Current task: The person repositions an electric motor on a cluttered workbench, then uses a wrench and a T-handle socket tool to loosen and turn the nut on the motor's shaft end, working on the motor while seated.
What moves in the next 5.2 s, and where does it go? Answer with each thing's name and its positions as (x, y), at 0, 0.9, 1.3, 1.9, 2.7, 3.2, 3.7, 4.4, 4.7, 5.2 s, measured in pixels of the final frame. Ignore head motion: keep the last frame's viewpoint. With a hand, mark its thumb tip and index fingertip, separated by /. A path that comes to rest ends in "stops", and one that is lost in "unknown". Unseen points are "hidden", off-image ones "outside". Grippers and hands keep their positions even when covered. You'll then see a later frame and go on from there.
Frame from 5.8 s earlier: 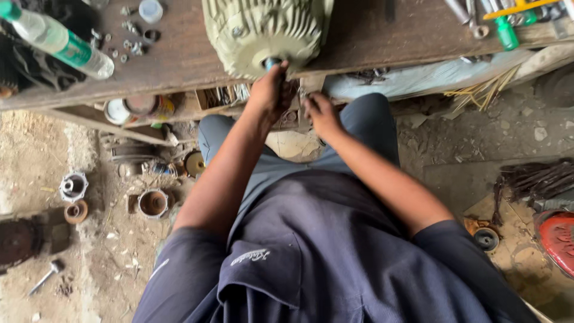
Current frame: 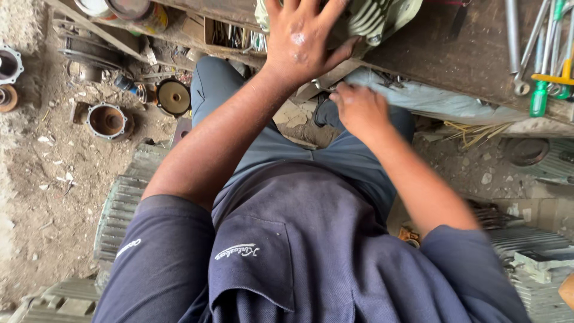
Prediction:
pale green finned electric motor: (345, 13) (338, 14) (337, 17) outside outside outside outside stops
slim silver ring wrench: (345, 89) (361, 84) (368, 82) (306, 87) (345, 87) (307, 84) (370, 73) (295, 88) (302, 89) (301, 85)
right hand: (332, 93)/(340, 92) (308, 63)/(305, 58) (345, 84)/(346, 83) (304, 70)/(303, 70) (329, 87)/(327, 79) (306, 69)/(308, 60) (340, 75)/(340, 73) (300, 63)/(298, 55) (301, 69)/(300, 69) (301, 66)/(300, 62)

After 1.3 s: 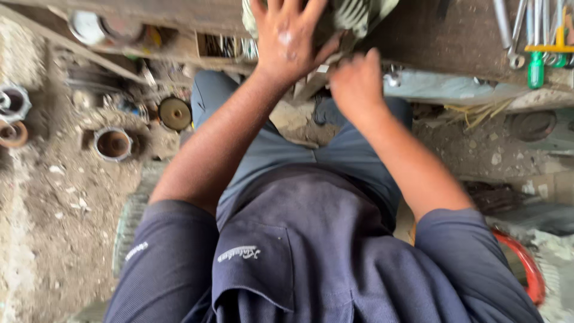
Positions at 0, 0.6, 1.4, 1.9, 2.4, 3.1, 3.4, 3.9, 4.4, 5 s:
pale green finned electric motor: (325, 13) outside outside outside outside outside stops
slim silver ring wrench: (363, 74) (302, 85) (343, 80) (304, 82) (365, 63) (292, 87) (300, 88) (298, 84) (317, 71) (382, 61)
left hand: (341, 33)/outside (337, 34)/outside (336, 32)/outside (333, 35)/outside (334, 34)/outside (333, 34)/outside (333, 34)/outside (331, 34)/outside (333, 33)/outside (289, 81)/outside
right hand: (340, 78)/(341, 77) (299, 69)/(297, 70) (325, 83)/(322, 75) (300, 68)/(302, 59) (334, 70)/(334, 68) (293, 63)/(291, 56) (295, 69)/(294, 68) (295, 66)/(293, 62) (306, 66)/(306, 72) (377, 68)/(380, 63)

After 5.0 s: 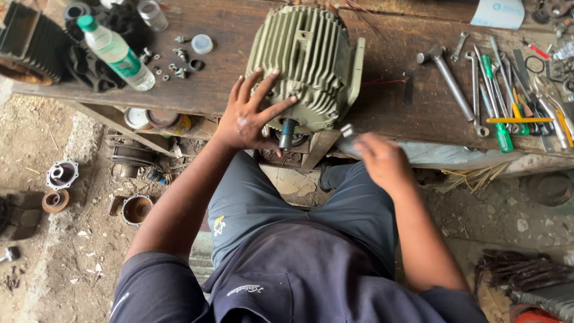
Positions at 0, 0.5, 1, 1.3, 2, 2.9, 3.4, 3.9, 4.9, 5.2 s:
pale green finned electric motor: (300, 68) (299, 64) (308, 53) (310, 48) (306, 61) stops
slim silver ring wrench: (357, 140) (341, 100) (363, 68) (417, 69) (429, 90) stops
yellow T-handle socket wrench: (510, 90) (510, 90) (510, 90) (510, 90) (512, 92) (386, 170) (363, 171) (361, 171) (353, 166) (353, 173)
left hand: (284, 157)/(295, 97) (288, 152)/(292, 101) (324, 128)/(327, 91) (325, 124)/(334, 80) (303, 184)/(304, 150) (350, 134)/(357, 129) (350, 122)/(361, 129) (350, 120)/(360, 128) (355, 150)/(358, 166) (354, 149)/(356, 163)
right hand: (356, 145)/(359, 141) (328, 93)/(337, 99) (354, 61)/(362, 64) (400, 75)/(414, 67) (488, 130)/(502, 112) (441, 209)/(426, 204) (411, 212)/(396, 208) (404, 214)/(392, 209) (370, 253)/(383, 233) (388, 249)/(382, 210)

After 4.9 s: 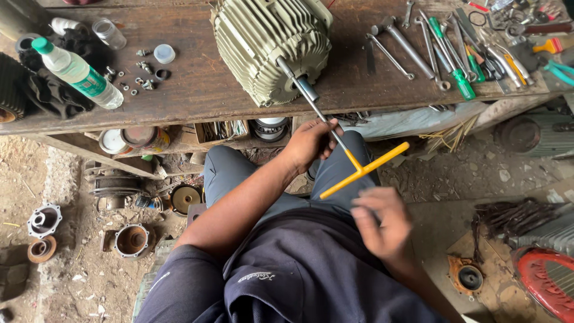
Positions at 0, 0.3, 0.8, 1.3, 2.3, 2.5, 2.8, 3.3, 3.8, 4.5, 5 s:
yellow T-handle socket wrench: (334, 135) (334, 138) (330, 137) (330, 137) (332, 135) (334, 136) (332, 137) (334, 137) (329, 141) (342, 147) (383, 96)
left hand: (333, 121)/(339, 135) (331, 119)/(336, 132) (323, 113)/(327, 126) (321, 111)/(328, 126) (324, 109)/(330, 124) (320, 109)/(330, 124) (317, 106)/(327, 123) (316, 108)/(328, 124) (309, 109)/(322, 125) (321, 128)/(321, 135) (281, 71)/(278, 66)
right hand: (365, 207)/(373, 184) (381, 199)/(369, 168) (396, 213)/(380, 173) (366, 213)/(363, 177) (410, 193)/(379, 165) (352, 209)/(352, 184) (396, 210)/(385, 178) (412, 192)/(366, 174) (381, 215)/(388, 200) (374, 187)/(372, 171) (386, 126)/(390, 114)

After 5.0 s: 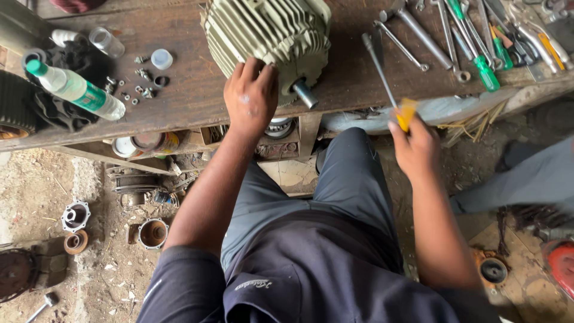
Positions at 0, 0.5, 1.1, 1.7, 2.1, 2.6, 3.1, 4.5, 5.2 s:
yellow T-handle socket wrench: (391, 94) (368, 44) (368, 44) (368, 44) (368, 44) (368, 44) (368, 44) (368, 44) (374, 72)
small steel bolt: (274, 68) (274, 68) (281, 68) (280, 69) (279, 69) (279, 70) (280, 86) (181, 96) (159, 87)
left hand: (277, 76)/(273, 72) (262, 87)/(253, 84) (273, 104)/(268, 106) (276, 110)/(273, 113) (277, 110)/(274, 112) (281, 110)/(279, 112) (278, 106)/(285, 98) (185, 103)/(180, 96) (251, 137)/(254, 131)
right hand: (394, 126)/(399, 113) (312, 87)/(320, 88) (279, 74)/(289, 69) (277, 76)/(290, 71) (280, 76)/(288, 70) (281, 73)/(285, 72) (289, 97)/(295, 96) (341, 75)/(348, 65) (367, 116)/(373, 97)

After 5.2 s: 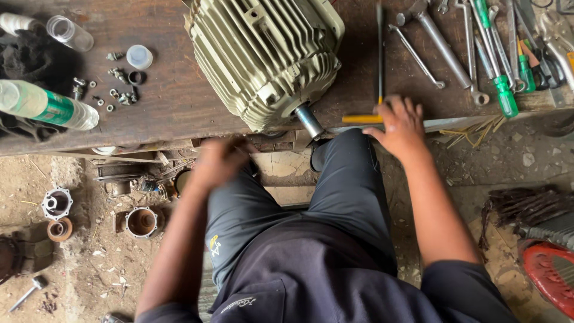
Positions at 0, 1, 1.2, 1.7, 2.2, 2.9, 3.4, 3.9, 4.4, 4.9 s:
yellow T-handle socket wrench: (380, 81) (388, 144) (387, 143) (390, 139) (388, 143) (389, 146) (388, 149) (392, 151) (380, 155) (386, 157)
left hand: (243, 154)/(246, 146) (370, 108)/(374, 99) (370, 106)/(374, 98) (400, 139)/(402, 152) (391, 133)/(395, 146) (384, 125)/(388, 138) (378, 126)/(383, 139) (374, 124)/(380, 138) (370, 120)/(374, 136) (378, 129)/(381, 147)
right hand: (369, 130)/(377, 110) (416, 188)/(414, 181) (413, 185)/(411, 179) (419, 186)/(411, 177) (452, 194)/(435, 170) (449, 210)/(427, 180) (449, 211)/(433, 186) (442, 231)/(438, 208) (430, 215)/(430, 183) (419, 209)/(429, 188)

